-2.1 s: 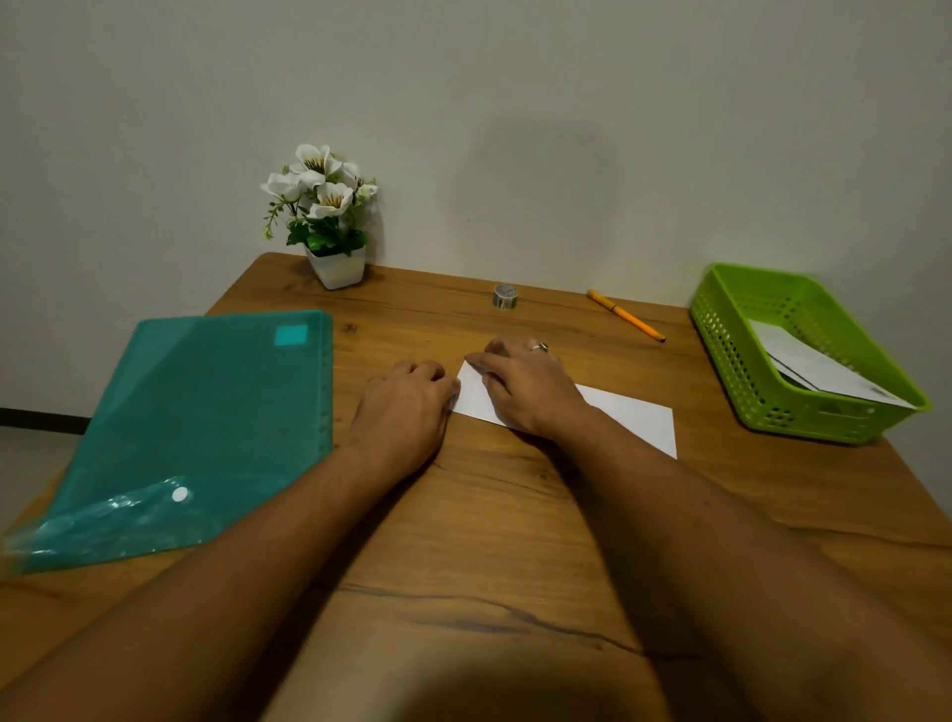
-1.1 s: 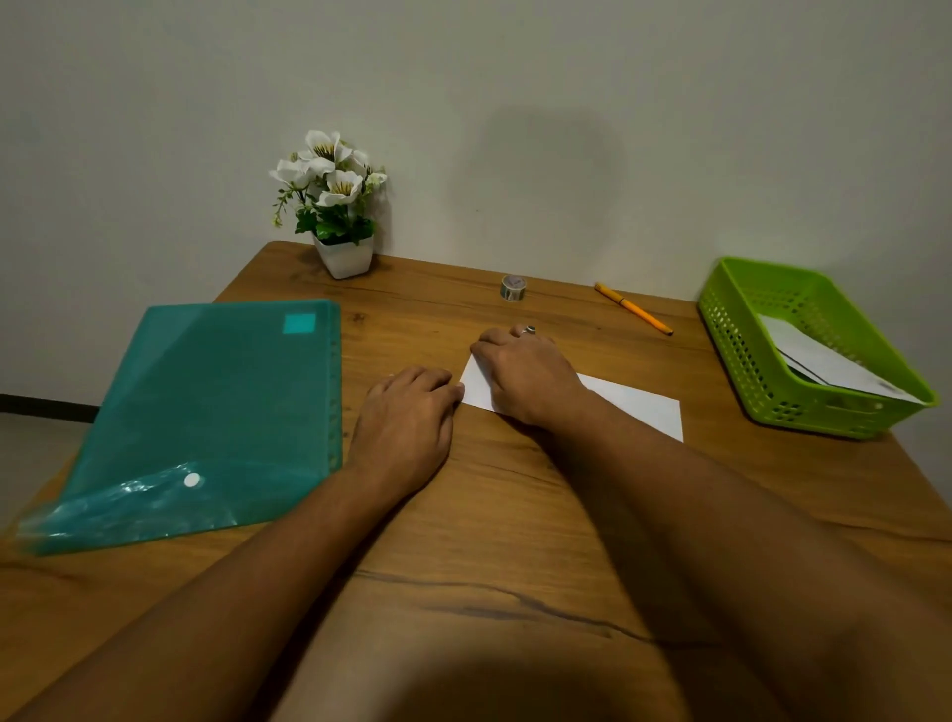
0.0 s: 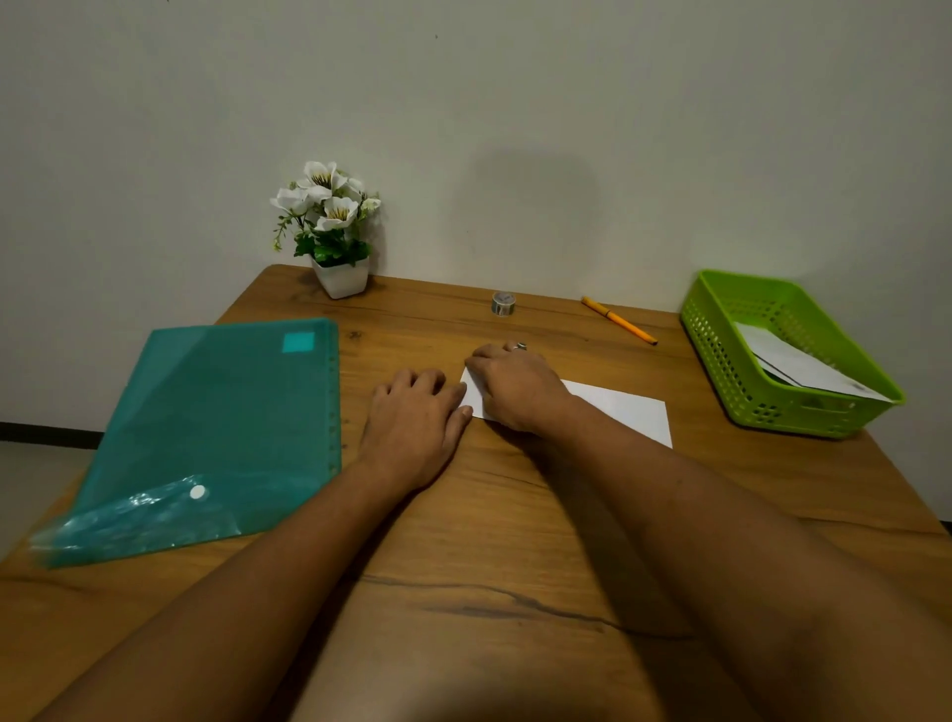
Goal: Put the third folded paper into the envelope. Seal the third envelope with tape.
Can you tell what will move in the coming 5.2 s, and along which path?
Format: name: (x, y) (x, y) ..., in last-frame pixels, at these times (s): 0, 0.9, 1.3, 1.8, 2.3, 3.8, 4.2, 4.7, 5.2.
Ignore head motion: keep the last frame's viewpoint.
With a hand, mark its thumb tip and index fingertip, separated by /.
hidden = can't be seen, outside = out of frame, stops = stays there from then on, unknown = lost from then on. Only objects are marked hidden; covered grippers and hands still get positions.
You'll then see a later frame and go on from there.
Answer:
white envelope: (577, 400) (575, 405) (573, 409) (573, 404) (542, 407) (545, 394) (544, 393) (540, 394) (534, 385)
small roll of patterned tape: (503, 302) (503, 302) (503, 302) (503, 302) (503, 302) (509, 301) (522, 309) (518, 391) (526, 404)
left hand: (468, 403)/(461, 382) (458, 421)/(452, 400) (460, 421)/(453, 398) (460, 422)/(453, 402) (461, 423)/(446, 401) (507, 313)/(499, 288) (518, 310)/(517, 311) (518, 401)/(507, 405) (522, 407)/(525, 410)
right hand: (480, 385)/(469, 357) (479, 397)/(467, 364) (472, 401)/(463, 378) (478, 392)/(470, 363) (526, 416)/(547, 372) (581, 398)/(599, 363) (582, 398)/(600, 364) (572, 410)/(586, 382) (535, 415)/(543, 389)

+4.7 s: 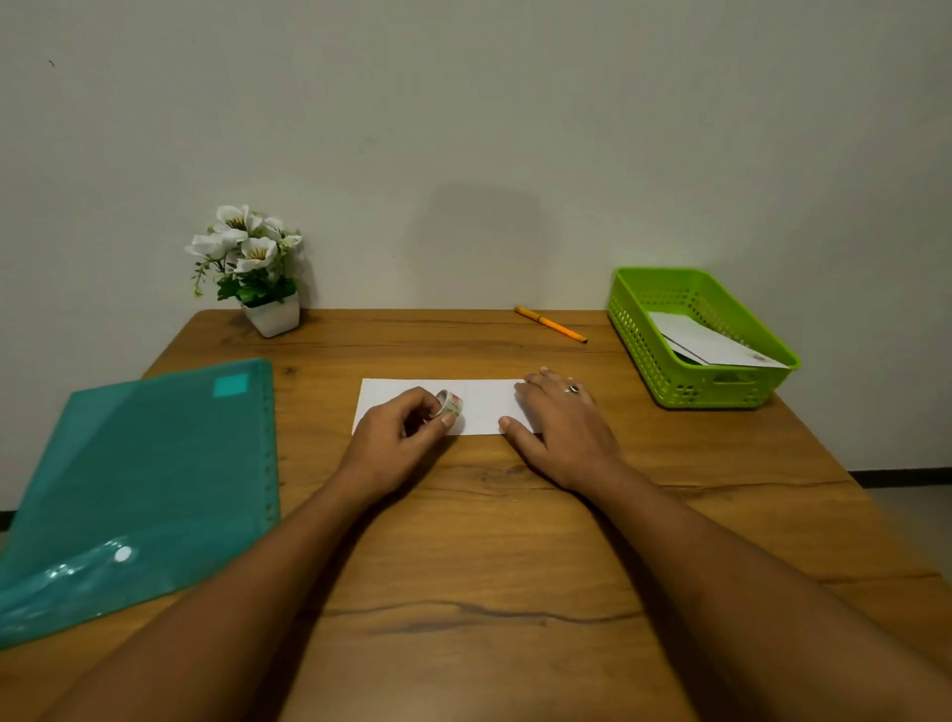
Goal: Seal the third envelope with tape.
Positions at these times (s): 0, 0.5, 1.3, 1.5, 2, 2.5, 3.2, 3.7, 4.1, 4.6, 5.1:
small roll of patterned tape: (448, 405) (457, 416) (461, 416) (460, 417) (457, 421) (454, 425) (453, 427) (456, 431) (456, 427) (449, 355) (451, 330)
stamp-like piece of tape: hidden hidden hidden hidden hidden hidden hidden (474, 415) (519, 384) stops
left hand: (450, 415)/(441, 420) (454, 420)/(459, 422) (457, 434)/(466, 422) (459, 434)/(463, 426) (460, 433)/(461, 434) (456, 434)/(452, 445) (455, 433)/(457, 442) (454, 435)/(458, 442) (453, 432)/(455, 437) (455, 357)/(449, 357) (450, 331)/(447, 320)
right hand: (506, 416)/(519, 387) (468, 426)/(474, 400) (469, 429)/(474, 411) (469, 429)/(474, 411) (467, 434)/(473, 407) (465, 433)/(465, 425) (467, 434)/(466, 429) (491, 417)/(488, 417) (529, 390)/(523, 390) stops

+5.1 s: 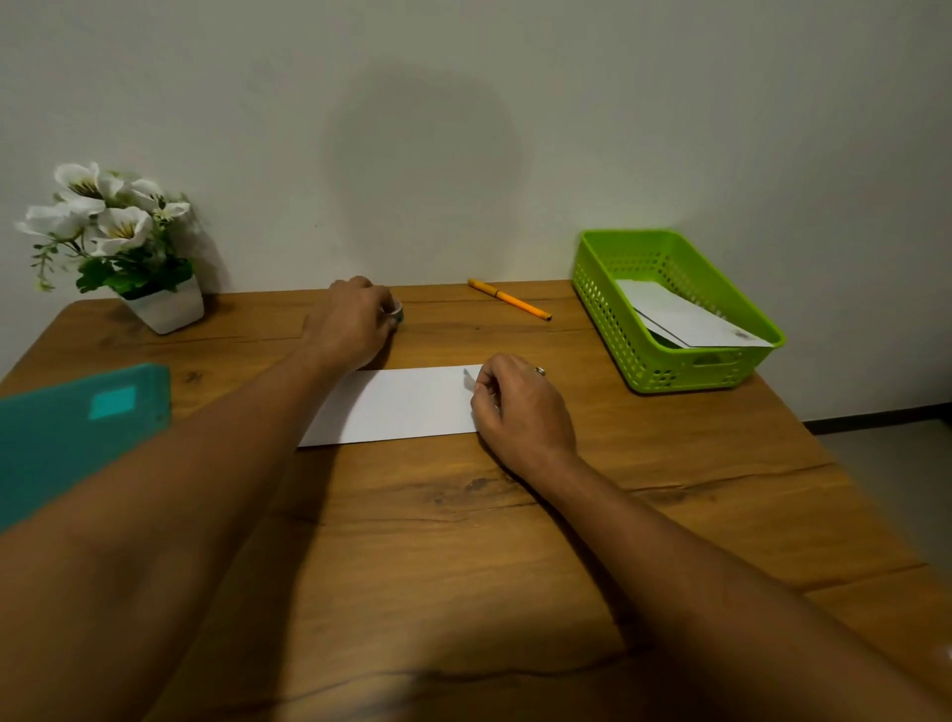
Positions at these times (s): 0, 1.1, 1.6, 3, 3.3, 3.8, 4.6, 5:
white envelope: (422, 403) (422, 403) (422, 403) (378, 416) stops
stamp-like piece of tape: (470, 380) (436, 412) (447, 417) (473, 377) stops
left hand: (393, 315)/(388, 302) (425, 411)/(430, 420) (431, 413)/(435, 409) (459, 397)/(457, 366) (459, 397)/(456, 363) (457, 395)/(464, 363) (456, 396)/(463, 369) (457, 396)/(452, 362)
right hand: (485, 384)/(483, 389) (446, 428)/(450, 420) (467, 411)/(467, 417) (484, 366)/(490, 382) (485, 365)/(489, 379) (486, 364)/(491, 381) (490, 363)/(504, 364) (494, 355)/(506, 368)

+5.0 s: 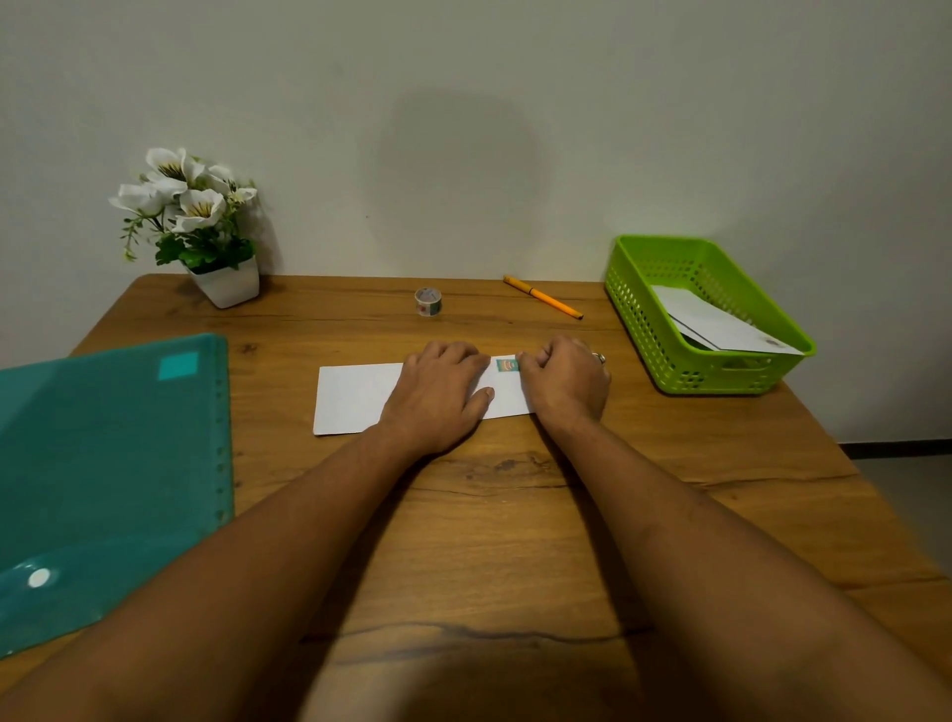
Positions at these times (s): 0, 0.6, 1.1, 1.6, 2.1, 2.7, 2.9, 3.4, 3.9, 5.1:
left hand: (490, 382)/(486, 351) (489, 385)/(485, 354) (490, 385)/(484, 353) (490, 385)/(484, 353) (490, 384)/(481, 352) (490, 385)/(481, 352) (490, 385)/(480, 353) (492, 387)/(480, 352) (490, 384)/(479, 341) (375, 404)/(317, 347)
right hand: (527, 348)/(537, 360) (505, 377)/(502, 358) (512, 389)/(505, 369) (508, 383)/(525, 375) (505, 382)/(510, 367) (507, 386)/(499, 369) (507, 382)/(510, 357) (510, 386)/(508, 370) (509, 387)/(515, 360) (509, 406)/(515, 370)

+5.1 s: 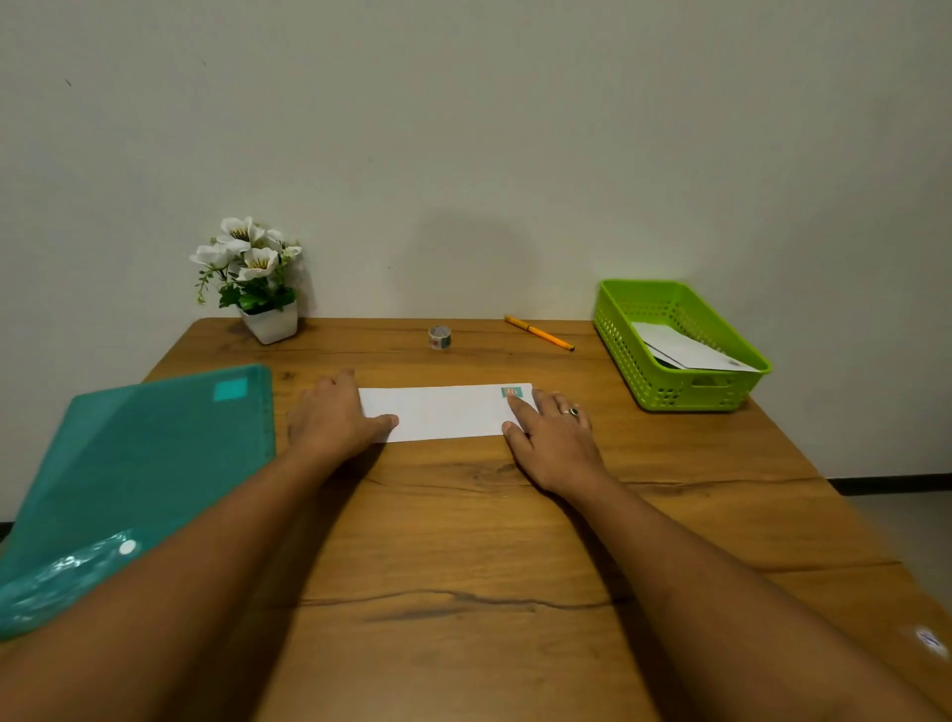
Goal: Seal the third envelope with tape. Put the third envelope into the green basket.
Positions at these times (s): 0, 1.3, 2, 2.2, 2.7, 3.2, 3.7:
white envelope: (446, 412) (607, 339) (695, 349) stops
stamp-like piece of tape: (512, 393) (687, 367) (737, 364) (726, 360) stops
teal plastic folder: (146, 482) (146, 482) (146, 482) (146, 482) (146, 482) (152, 474) (221, 459)
left hand: (395, 419)/(347, 373) (509, 294)/(504, 282) (643, 336)/(647, 316) (617, 335)/(627, 315) (463, 349)/(467, 330) (314, 428)/(272, 395) (368, 431)/(338, 386)
right hand: (509, 420)/(514, 391) (702, 396)/(701, 395) (735, 376)/(733, 375) (723, 374)/(725, 374) (612, 371)/(619, 373) (445, 425)/(483, 390) (446, 426)/(480, 392)

